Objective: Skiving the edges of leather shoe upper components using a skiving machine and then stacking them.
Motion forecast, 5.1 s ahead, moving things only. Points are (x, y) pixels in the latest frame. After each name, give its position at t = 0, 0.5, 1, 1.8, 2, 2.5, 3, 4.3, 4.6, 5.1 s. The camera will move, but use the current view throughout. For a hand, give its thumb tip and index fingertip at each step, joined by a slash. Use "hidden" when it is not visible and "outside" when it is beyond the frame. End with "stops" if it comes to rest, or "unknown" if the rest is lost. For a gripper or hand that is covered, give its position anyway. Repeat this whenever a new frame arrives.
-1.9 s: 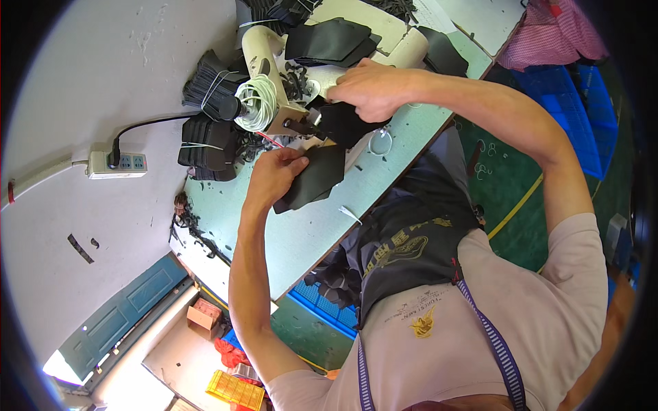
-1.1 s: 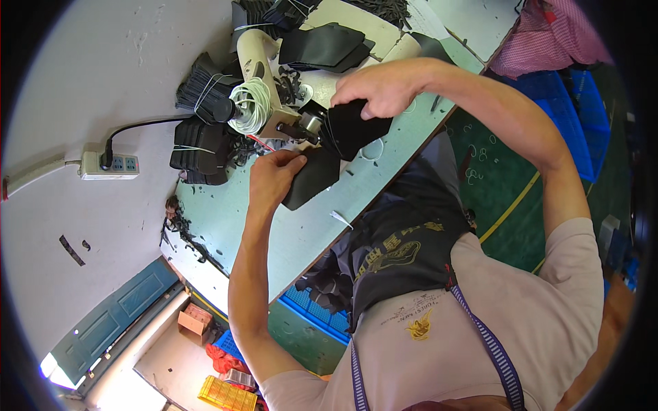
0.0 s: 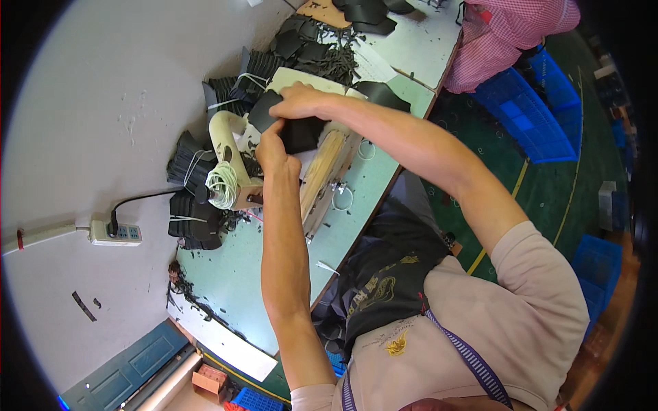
thick stack of black leather pieces: (280, 117) (299, 118) (314, 116) (343, 239) (321, 271) (339, 301) (358, 310) (332, 294) (339, 305) (306, 288)
short stack of black leather pieces: (382, 98) (382, 98) (385, 104) (390, 90) (325, 220) hidden hidden hidden hidden hidden
thin white rubber band: (342, 197) (342, 197) (342, 197) (342, 197) (342, 197) (342, 197) (342, 197) hidden hidden (328, 285)
left hand: (277, 116)/(279, 115) (302, 139)/(272, 105) (305, 130)/(292, 112) (330, 234)/(328, 215) (296, 235)/(310, 220) (335, 306)/(338, 266) (360, 318)/(355, 271) (318, 330)/(315, 278) (324, 350)/(333, 290) (344, 241)/(341, 207)
right hand: (275, 116)/(283, 101) (283, 111)/(279, 92) (379, 89)/(390, 84) (395, 109)/(403, 72) (351, 261)/(339, 271) (352, 281)/(322, 247) (360, 288)/(336, 273) (344, 268)/(329, 259) (352, 274)/(347, 262) (370, 289)/(363, 275)

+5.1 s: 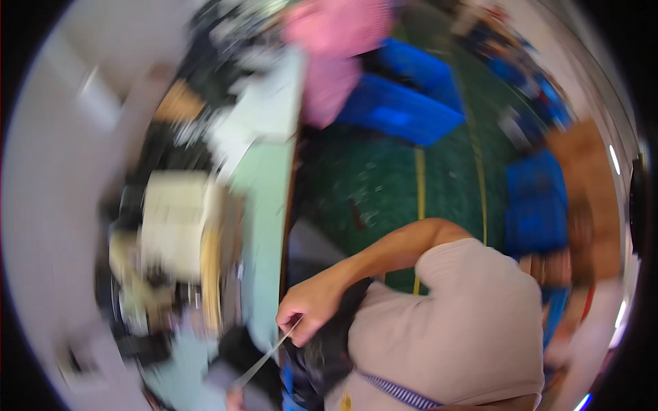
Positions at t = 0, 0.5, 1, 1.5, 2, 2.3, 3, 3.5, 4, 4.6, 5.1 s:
thick stack of black leather pieces: (247, 365) (274, 333) (289, 346) (270, 345) (314, 378) hidden hidden hidden hidden hidden hidden
thin white rubber band: (267, 354) (280, 333) (298, 301) (258, 363) hidden hidden hidden hidden hidden hidden hidden
bundle of black leather shoe uppers: (136, 326) (136, 326) (136, 326) (136, 326) (136, 326) (136, 326) (136, 326) (148, 362) (240, 382) (263, 382) (284, 383)
doubled white rubber band: (130, 330) (130, 330) (130, 330) (130, 330) (130, 330) (130, 330) (130, 330) (148, 356) (243, 388) (258, 389) (278, 388)
left hand: (261, 311)/(249, 280) (311, 214)/(321, 173) (299, 370)/(263, 316) (292, 353)/(241, 346) (303, 372)/(277, 378) (367, 394)/(334, 401) (157, 342)/(121, 348) (156, 367)/(119, 369) outside/(209, 390) (272, 400)/(265, 371) (280, 410)/(271, 375)
right hand: (306, 344)/(294, 333) (232, 299)/(247, 292) (329, 288)/(253, 277) (340, 374)/(285, 398) (340, 398)/(313, 409) (280, 321)/(256, 324) (184, 224)/(171, 212) (181, 231)/(171, 221) (264, 392)/(225, 367) (262, 363)/(257, 359) (286, 361)/(297, 351)

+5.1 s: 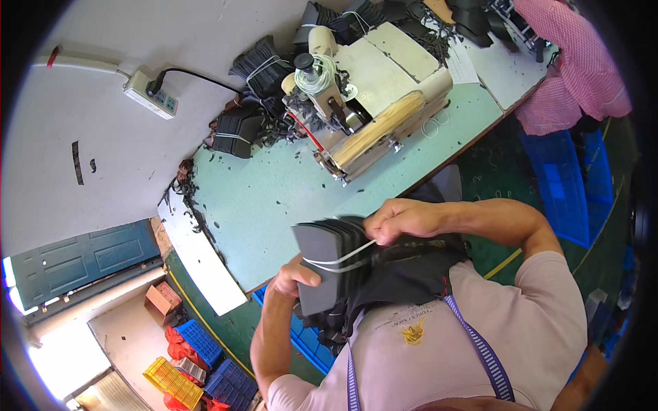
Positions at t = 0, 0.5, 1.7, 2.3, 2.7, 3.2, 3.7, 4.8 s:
bundle of black leather shoe uppers: (331, 262) (368, 254) (301, 238) (290, 227) (289, 228) (283, 232) (275, 246) (279, 250)
doubled white rubber band: (342, 258) (366, 242) hidden hidden hidden hidden hidden hidden
flat pile of black leather uppers: hidden hidden hidden hidden hidden (302, 210) (290, 198) (290, 198)
left hand: (308, 279)/(329, 246) (363, 279)/(358, 227) (304, 250)/(307, 230) (286, 237)/(262, 237) (308, 222)/(258, 223) (291, 233)/(252, 231) (292, 246)/(249, 243) (292, 253)/(248, 257)
right hand: (377, 242)/(390, 243) (373, 223)/(379, 217) (300, 242)/(301, 199) (292, 219)/(300, 194) (296, 217)/(298, 211) (306, 201)/(303, 185) (278, 248)/(283, 226) (279, 253)/(286, 241)

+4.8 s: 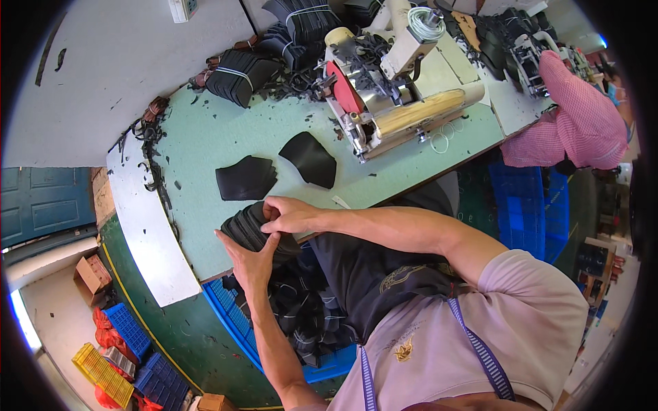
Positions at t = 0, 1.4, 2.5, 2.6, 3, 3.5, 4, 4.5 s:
left hand: (276, 235)/(214, 234) (278, 230)/(220, 235) (270, 228)/(251, 223) (269, 228)/(252, 224) (267, 234)/(245, 232) (257, 236)/(246, 228) (273, 231)/(255, 229) (255, 230)/(250, 225)
right hand: (260, 232)/(268, 220) (267, 230)/(270, 201) (266, 218)/(267, 209) (267, 217)/(268, 207) (276, 206)/(280, 174) (259, 221)/(266, 199) (260, 234)/(269, 213) (288, 177)/(291, 169)

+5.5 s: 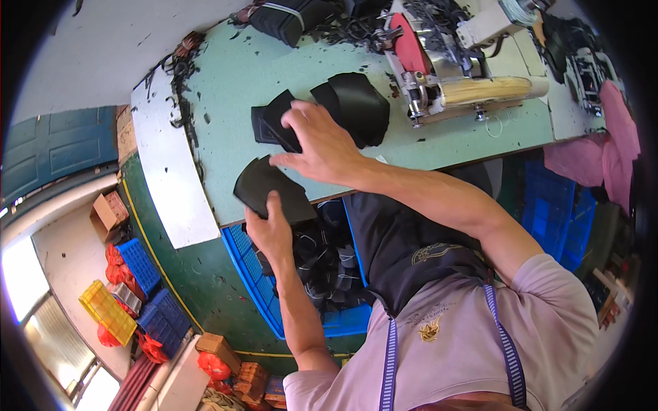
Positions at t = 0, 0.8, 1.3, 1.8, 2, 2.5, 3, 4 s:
bundle of black leather shoe uppers: (271, 192) (286, 181) hidden hidden hidden hidden hidden hidden
fanned batch of black leather uppers: (356, 106) (356, 106) (348, 105) (362, 110) (359, 109) (375, 104) (445, 141) (460, 111)
flat pile of black leather uppers: (351, 109) (351, 109) (348, 105) (361, 111) (358, 111) (366, 105) (380, 110) (415, 126)
left hand: (271, 192)/(265, 189) (282, 178)/(274, 163) (340, 120)/(320, 110) (368, 129)/(347, 115) (358, 123)/(336, 106) (366, 123)/(344, 99) (396, 102)/(390, 65) (426, 77)/(407, 83)
right hand: (277, 159)/(290, 117) (333, 145)/(334, 133) (364, 110)/(374, 99) (371, 126)/(377, 106) (370, 126)/(374, 105) (370, 126)/(375, 99) (437, 137)/(409, 125) (472, 116)/(459, 106)

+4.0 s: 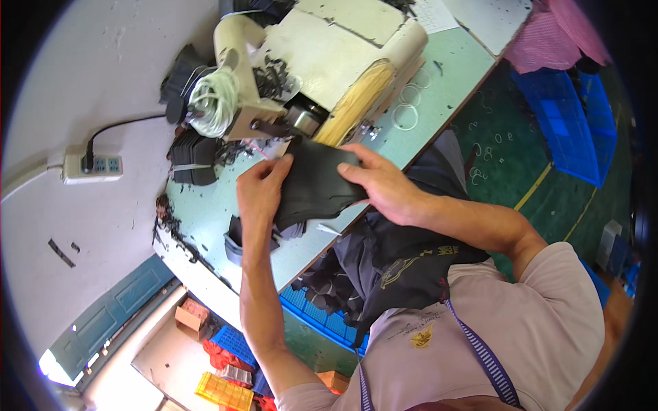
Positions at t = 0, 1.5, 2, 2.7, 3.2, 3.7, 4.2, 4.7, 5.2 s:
fanned batch of black leather uppers: (317, 183) (325, 161) (324, 162) (336, 148) (333, 153) (333, 151) (334, 147) (339, 138) hidden
left hand: (289, 159)/(286, 168) (288, 163)/(283, 158) (285, 160)/(283, 161) (292, 155)/(291, 148) (285, 161)/(283, 157) (288, 162)/(284, 162) (289, 156)/(284, 155) (291, 153)/(286, 148) (373, 277)/(367, 243)
right hand: (341, 165)/(331, 158) (345, 162)/(339, 145) (346, 162)/(339, 143) (360, 156)/(353, 136) (356, 160)/(348, 139) (356, 156)/(347, 137) (358, 155)/(347, 132) (361, 157)/(350, 133) (381, 253)/(360, 204)

